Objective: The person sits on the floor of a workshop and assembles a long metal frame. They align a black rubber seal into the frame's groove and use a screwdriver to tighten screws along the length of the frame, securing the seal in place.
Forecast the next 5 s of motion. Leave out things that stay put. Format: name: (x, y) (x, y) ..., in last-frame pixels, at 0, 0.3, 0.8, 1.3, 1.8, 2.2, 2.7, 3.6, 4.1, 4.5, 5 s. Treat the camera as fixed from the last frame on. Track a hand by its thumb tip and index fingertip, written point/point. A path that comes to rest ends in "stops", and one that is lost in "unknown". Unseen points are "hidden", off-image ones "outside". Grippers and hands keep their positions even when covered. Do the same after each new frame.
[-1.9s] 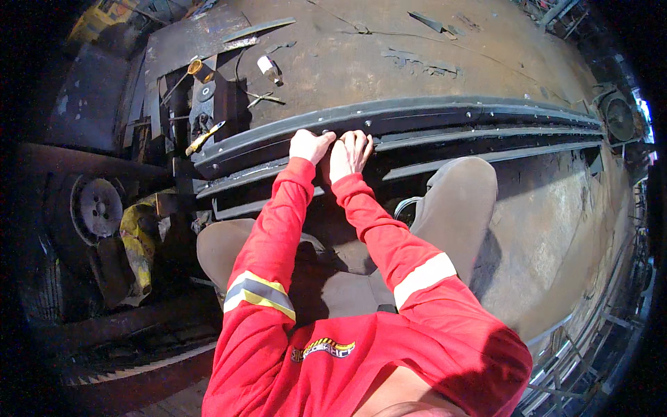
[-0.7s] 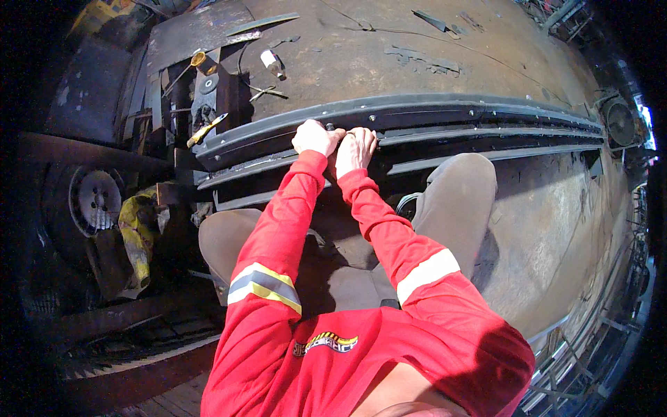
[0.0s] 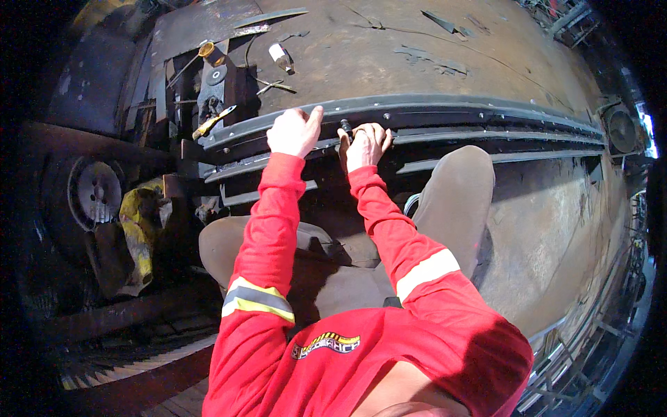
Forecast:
left hand: (320, 109)/(303, 125) (297, 108)/(288, 118) (292, 104)/(284, 107) (280, 98)/(274, 99) (264, 98)/(259, 98) (268, 99)/(264, 97) (269, 99)/(266, 96) (272, 104)/(266, 100) (353, 127)/(336, 137) (344, 125)/(337, 133) (342, 125)/(330, 132)

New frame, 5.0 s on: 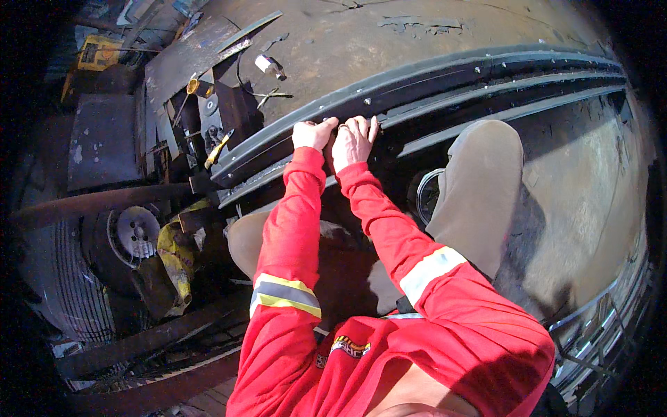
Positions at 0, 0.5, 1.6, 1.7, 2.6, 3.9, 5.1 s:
left hand: (332, 121)/(323, 130) (336, 119)/(320, 129) (342, 123)/(320, 127) (327, 127)/(306, 135) (239, 180)/(232, 186) (242, 181)/(234, 187) (235, 180)/(228, 182)
right hand: (335, 131)/(340, 131) (332, 133)/(339, 134) (336, 136)/(343, 133) (332, 152)/(340, 138) (245, 190)/(249, 183) (235, 178)/(245, 169) (232, 176)/(244, 165)

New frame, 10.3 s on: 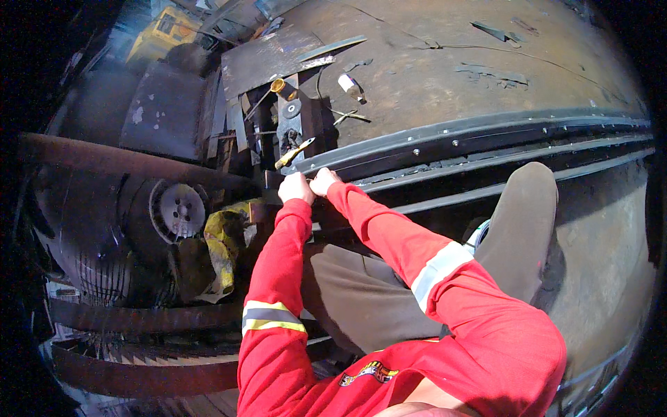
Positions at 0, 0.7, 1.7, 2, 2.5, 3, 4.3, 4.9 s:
left hand: (310, 183)/(301, 184) (309, 195)/(298, 200) (307, 193)/(296, 200) (312, 187)/(299, 192) (313, 184)/(305, 183) (313, 187)/(299, 190) (310, 174)/(304, 177) (312, 179)/(312, 176)
right hand: (307, 181)/(318, 178) (301, 188)/(314, 185) (303, 188)/(312, 186) (306, 181)/(318, 184) (306, 178)/(312, 173) (323, 192)/(326, 183) (316, 183)/(320, 184) (314, 186)/(318, 185)

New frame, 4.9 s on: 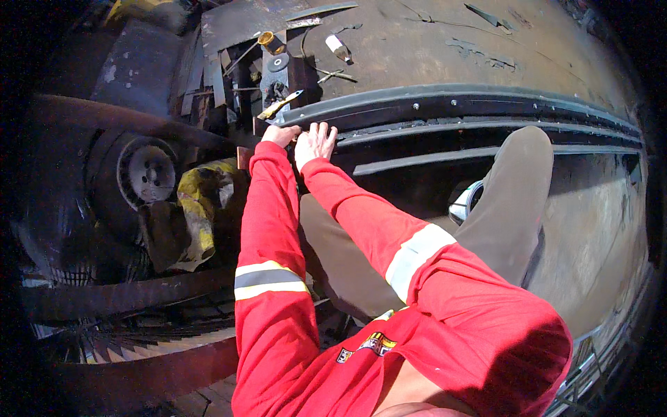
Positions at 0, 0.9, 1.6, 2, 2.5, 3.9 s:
left hand: (298, 132)/(297, 130) (295, 139)/(296, 136) (296, 132)/(278, 132) (291, 134)/(296, 133) (302, 133)/(280, 134) (301, 133)/(282, 131)

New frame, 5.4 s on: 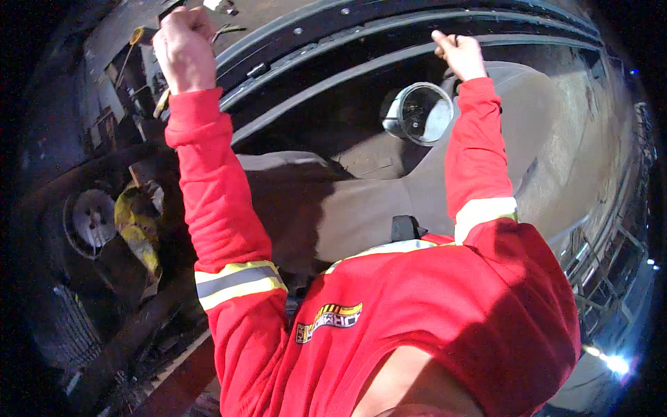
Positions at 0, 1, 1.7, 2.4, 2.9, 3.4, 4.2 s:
yellow and black screwdriver: hidden hidden hidden hidden (374, 262) (340, 270) (230, 289)
left hand: (183, 11)/(207, 35) (157, 83)/(155, 86) (224, 67)/(212, 77) (310, 13)/(306, 17) outside (305, 259)/(294, 264) (220, 287)/(178, 272)
right hand: (432, 36)/(438, 52) (412, 124)/(414, 120) (410, 132)/(413, 129) (404, 97)/(407, 93) (320, 37)/(320, 33) (390, 95)/(391, 89) (357, 51)/(348, 36)

